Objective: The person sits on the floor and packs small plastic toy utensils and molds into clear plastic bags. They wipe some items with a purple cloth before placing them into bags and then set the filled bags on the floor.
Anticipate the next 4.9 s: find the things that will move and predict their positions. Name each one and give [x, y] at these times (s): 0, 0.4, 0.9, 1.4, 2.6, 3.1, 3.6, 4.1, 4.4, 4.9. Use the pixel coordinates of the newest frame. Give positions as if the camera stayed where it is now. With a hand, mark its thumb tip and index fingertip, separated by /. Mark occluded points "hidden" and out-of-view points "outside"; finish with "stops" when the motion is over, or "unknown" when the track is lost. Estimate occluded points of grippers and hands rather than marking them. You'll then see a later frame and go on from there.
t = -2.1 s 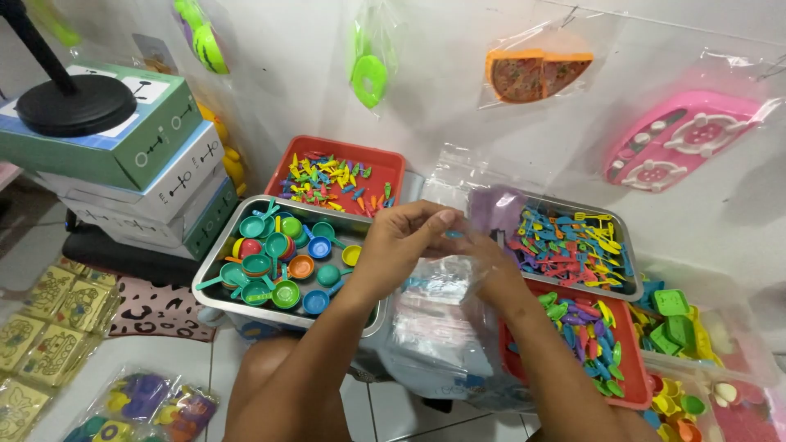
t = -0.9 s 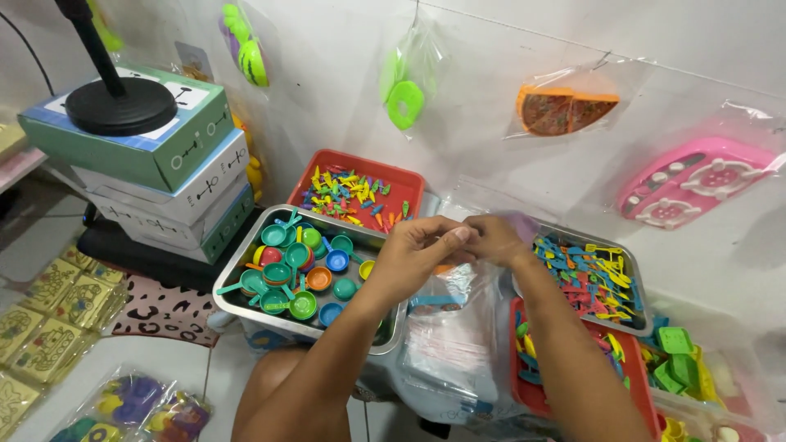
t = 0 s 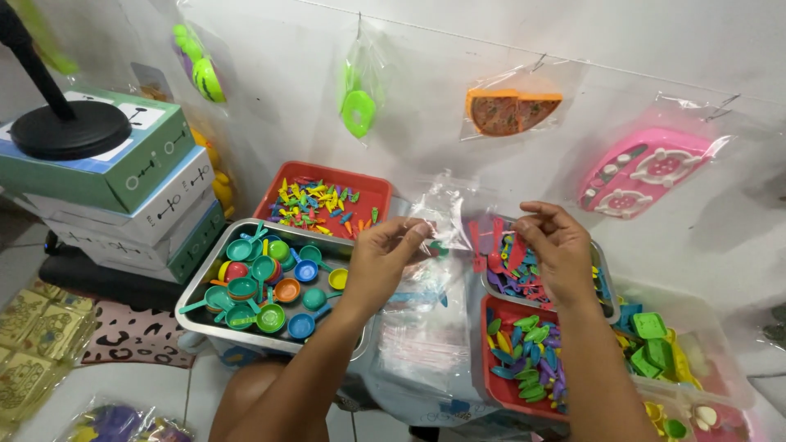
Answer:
clear plastic bag: [430, 246] [436, 252] [464, 260] [455, 275] [475, 299] [473, 304] [476, 301] [465, 288] [460, 282] [455, 281]
red toy utensils: [494, 249] [478, 267] [478, 269] [473, 265] [547, 246] [514, 256] [499, 275] [484, 269] [482, 261] [476, 258]
blue toy stove with orange burners: [415, 297] hidden hidden hidden [444, 331] [447, 331] [447, 333] [451, 330] [448, 324] [443, 316]
left hand: [424, 225]/[432, 223] [435, 230]/[440, 227] [460, 251]/[463, 247] [468, 261]/[472, 251] [486, 304]/[486, 292] [486, 300]/[486, 286] [482, 295]/[485, 275] [476, 267]/[479, 248] [473, 262]/[472, 242] [478, 279]/[474, 252]
right hand: [519, 225]/[524, 208] [513, 255]/[517, 241] [493, 253]/[503, 246] [510, 237]/[504, 241] [585, 243]/[595, 234] [537, 250]/[540, 237] [516, 262]/[520, 246] [513, 266]/[551, 202] [492, 267]/[495, 252] [486, 268]/[488, 255]

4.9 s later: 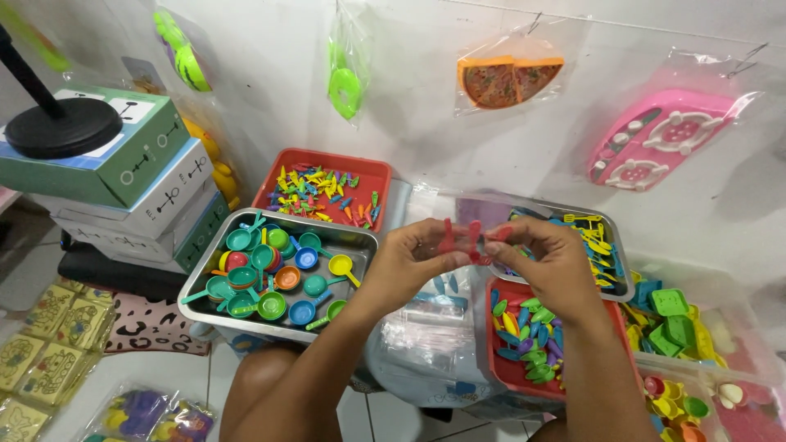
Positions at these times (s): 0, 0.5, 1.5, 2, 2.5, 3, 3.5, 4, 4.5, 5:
clear plastic bag: [452, 264] [449, 273] [453, 269] [448, 256] [456, 252] [470, 247] [478, 250] [490, 227] [492, 226] [494, 219]
red toy utensils: [473, 239] [466, 256] [462, 253] [456, 244] [479, 240] [469, 252] [475, 263] [481, 249] [478, 260] [476, 248]
blue toy stove with orange burners: [440, 300] [429, 317] [435, 313] [431, 307] [441, 291] [452, 300] [449, 308] [458, 285] [462, 297] [461, 288]
left hand: [475, 261]/[471, 233] [458, 268]/[467, 258] [473, 271]/[470, 245] [470, 266]/[464, 239] [468, 291]/[465, 248] [470, 295]/[471, 241] [466, 297]/[474, 264] [469, 301]/[478, 264] [476, 309]/[484, 266] [466, 310]/[471, 278]
right hand: [485, 249]/[487, 235] [483, 253]/[482, 230] [484, 246]/[489, 219] [483, 243]/[480, 224] [493, 241]/[495, 227] [494, 238]/[494, 228] [515, 235]/[513, 217] [502, 237]/[502, 225] [481, 269]/[486, 224] [474, 257]/[483, 238]

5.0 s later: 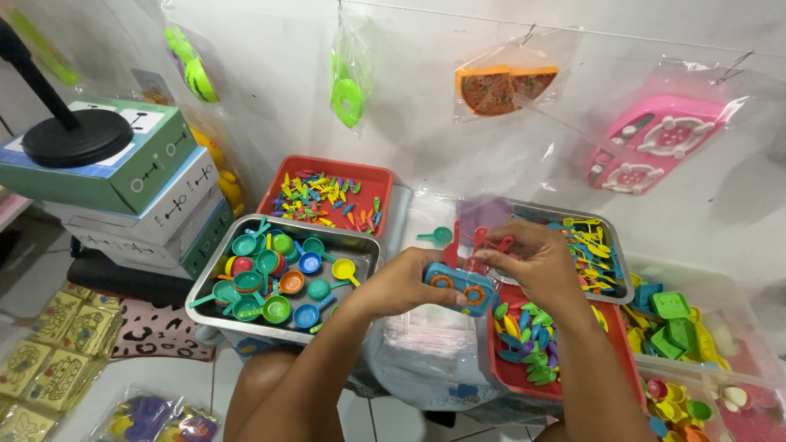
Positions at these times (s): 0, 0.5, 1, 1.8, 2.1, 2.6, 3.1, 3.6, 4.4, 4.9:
clear plastic bag: [491, 221] [493, 228] [495, 235] [513, 236] [500, 222] [493, 237] stops
red toy utensils: [474, 249] [475, 254] [474, 265] [476, 260] [475, 250] [480, 246] [478, 244] stops
blue toy stove with orange burners: [459, 289] [461, 293] [465, 303] [467, 295] [461, 284] [463, 278] stops
left hand: [465, 310]/[470, 278] [468, 316]/[468, 288] [463, 324]/[464, 305] [468, 315]/[479, 283] [466, 303]/[473, 271] [466, 301]/[472, 254] [469, 300]/[467, 265] [468, 291]/[471, 257] [469, 290]/[471, 255] [464, 291]/[467, 265]
right hand: [472, 258]/[480, 240] [469, 248]/[478, 243] [462, 260]/[461, 230] [474, 248]/[477, 238] [494, 240]/[494, 230] [525, 219]/[521, 211] [510, 238]/[508, 230] [503, 237]/[505, 234] [499, 238]/[502, 229] [492, 239]/[491, 231]

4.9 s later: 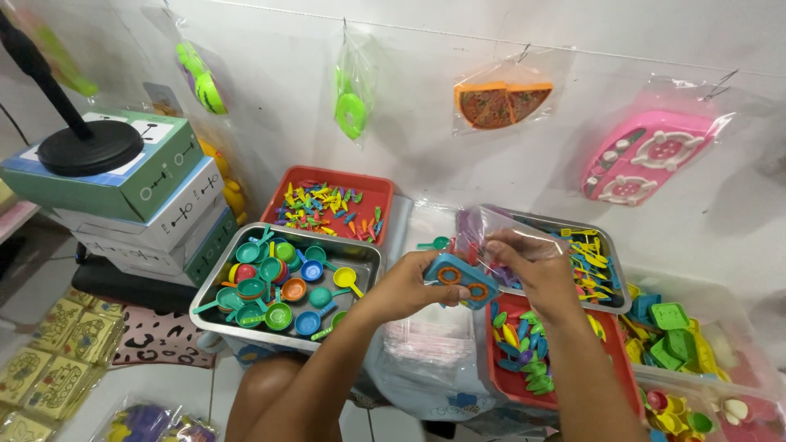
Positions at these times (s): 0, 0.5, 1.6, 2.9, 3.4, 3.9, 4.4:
clear plastic bag: [491, 252] [493, 251] [496, 243] [425, 254] [427, 243] [411, 245] [401, 249]
red toy utensils: [473, 253] [468, 250] [480, 255] [423, 285] [422, 285] [409, 284] [392, 283]
blue toy stove with orange burners: [462, 281] [463, 280] [466, 277] [423, 298] [424, 297] [412, 296] [399, 295]
left hand: [464, 298]/[467, 272] [466, 298]/[468, 271] [471, 292]/[473, 262] [437, 226]/[444, 223] [426, 219]/[434, 215] [413, 217]/[422, 207] [404, 214]/[414, 204]
right hand: [491, 248]/[490, 239] [478, 253]/[475, 233] [522, 229]/[508, 216] [496, 295]/[470, 306] [558, 351]/[535, 369] [670, 404]/[632, 434] [462, 235]/[465, 216]

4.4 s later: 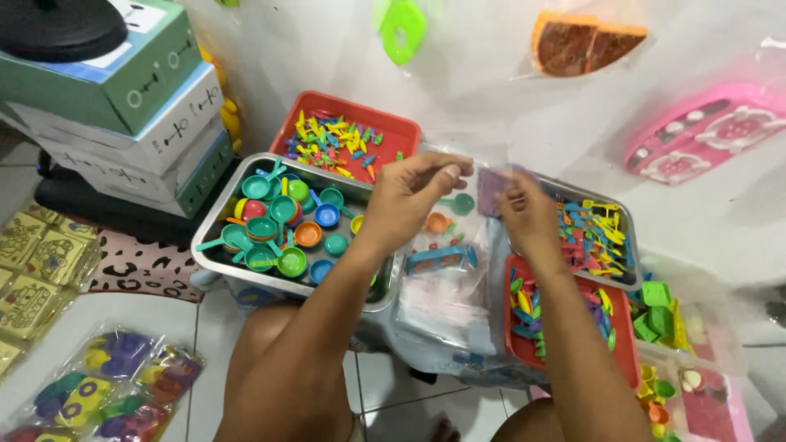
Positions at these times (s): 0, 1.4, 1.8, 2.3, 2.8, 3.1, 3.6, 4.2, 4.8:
clear plastic bag: [448, 209] [512, 218] [545, 238] [532, 245] [524, 250] [520, 248] [527, 255] [544, 258] [548, 260]
blue toy stove with orange burners: [441, 259] [488, 248] [509, 268] [506, 276] [502, 287] stops
orange toy pot: [437, 223] [598, 216] [622, 204] [598, 223] [580, 227] [589, 224] [585, 230] [609, 227] [609, 239]
left hand: [459, 169]/[471, 159] [541, 192]/[541, 184] [562, 225]/[565, 209] [559, 233]/[565, 214] [544, 236]/[554, 218] [533, 231]/[541, 211] [548, 249]/[557, 236] [551, 259]/[560, 235] [551, 260]/[558, 223]
right hand: [496, 197]/[503, 177] [618, 211]/[627, 197] [648, 214]/[653, 203] [617, 232]/[626, 224] [601, 234]/[603, 225] [607, 231]/[618, 229] [605, 238]/[616, 237] [630, 234]/[637, 234] [638, 247]/[643, 251]

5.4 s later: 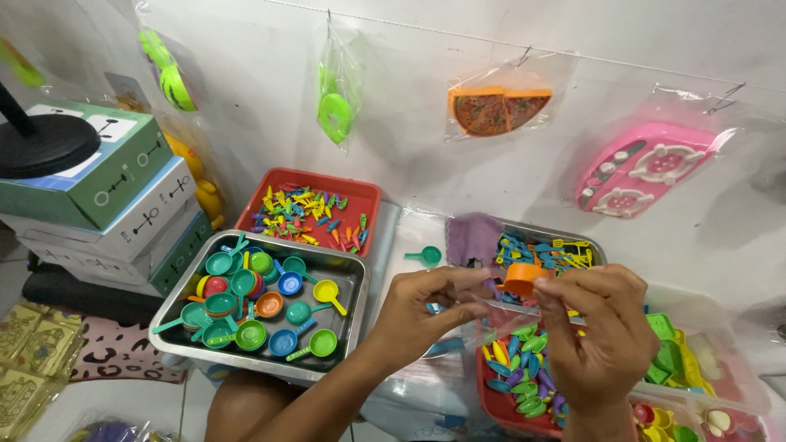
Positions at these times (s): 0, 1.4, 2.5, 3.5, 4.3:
clear plastic bag: [479, 309] [455, 298] [437, 297] [496, 234] [425, 183]
blue toy stove with orange burners: [442, 347] [436, 344] hidden [462, 312] [403, 266]
orange toy pot: [526, 280] [461, 288] [416, 330] [457, 278] [385, 232]
left hand: [487, 313]/[493, 274] [471, 294]/[476, 261] [441, 267]/[448, 258] [477, 305]/[469, 292] [417, 245]/[406, 245]
right hand: [540, 284]/[545, 284] [510, 311]/[563, 215] [451, 331]/[454, 285] [473, 287]/[479, 276] [430, 263]/[425, 252]

